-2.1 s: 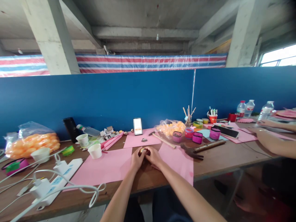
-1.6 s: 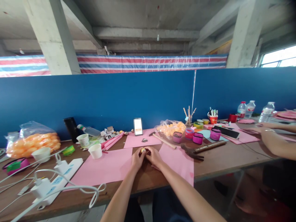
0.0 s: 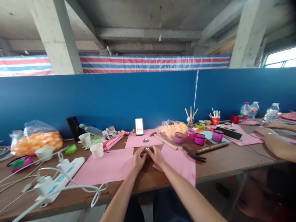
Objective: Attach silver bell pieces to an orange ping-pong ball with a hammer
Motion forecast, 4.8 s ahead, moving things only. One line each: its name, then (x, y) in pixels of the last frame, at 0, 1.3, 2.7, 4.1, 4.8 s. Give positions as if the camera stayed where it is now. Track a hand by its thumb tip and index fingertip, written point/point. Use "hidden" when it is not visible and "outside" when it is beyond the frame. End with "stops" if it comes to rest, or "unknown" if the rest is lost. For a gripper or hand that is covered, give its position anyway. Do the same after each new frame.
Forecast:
right hand: (148, 149)/(148, 148) (147, 154)/(144, 157) (148, 141)/(149, 139) (147, 149)/(146, 150) (147, 150)/(146, 151)

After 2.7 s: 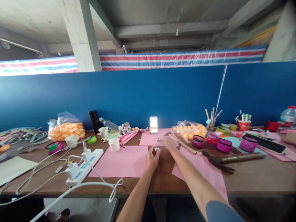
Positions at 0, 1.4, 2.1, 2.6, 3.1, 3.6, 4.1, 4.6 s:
right hand: (162, 140)/(163, 139) (163, 149)/(161, 150) (163, 150)/(161, 151) stops

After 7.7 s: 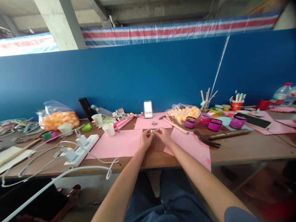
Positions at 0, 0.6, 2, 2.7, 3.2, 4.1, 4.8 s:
right hand: (155, 132)/(156, 132) (154, 133)/(153, 129) (156, 131)/(153, 129) (155, 132)/(153, 129) (155, 132)/(154, 129) (155, 132)/(153, 129) (148, 136)/(148, 136)

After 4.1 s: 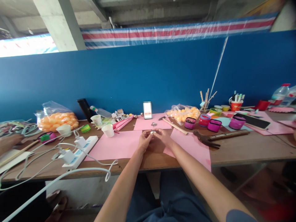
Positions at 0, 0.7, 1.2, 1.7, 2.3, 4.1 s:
small hammer with pale wooden handle: (174, 125) (174, 125) (174, 125) (174, 125) (174, 125) (160, 131)
right hand: (154, 133)/(153, 130) (148, 137)/(147, 137) unknown

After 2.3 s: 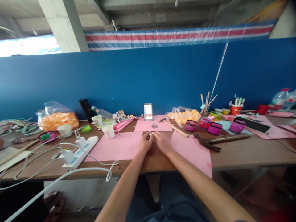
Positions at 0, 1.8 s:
small hammer with pale wooden handle: (174, 128) (161, 132)
right hand: (156, 137)/(152, 132) (169, 139)/(165, 135)

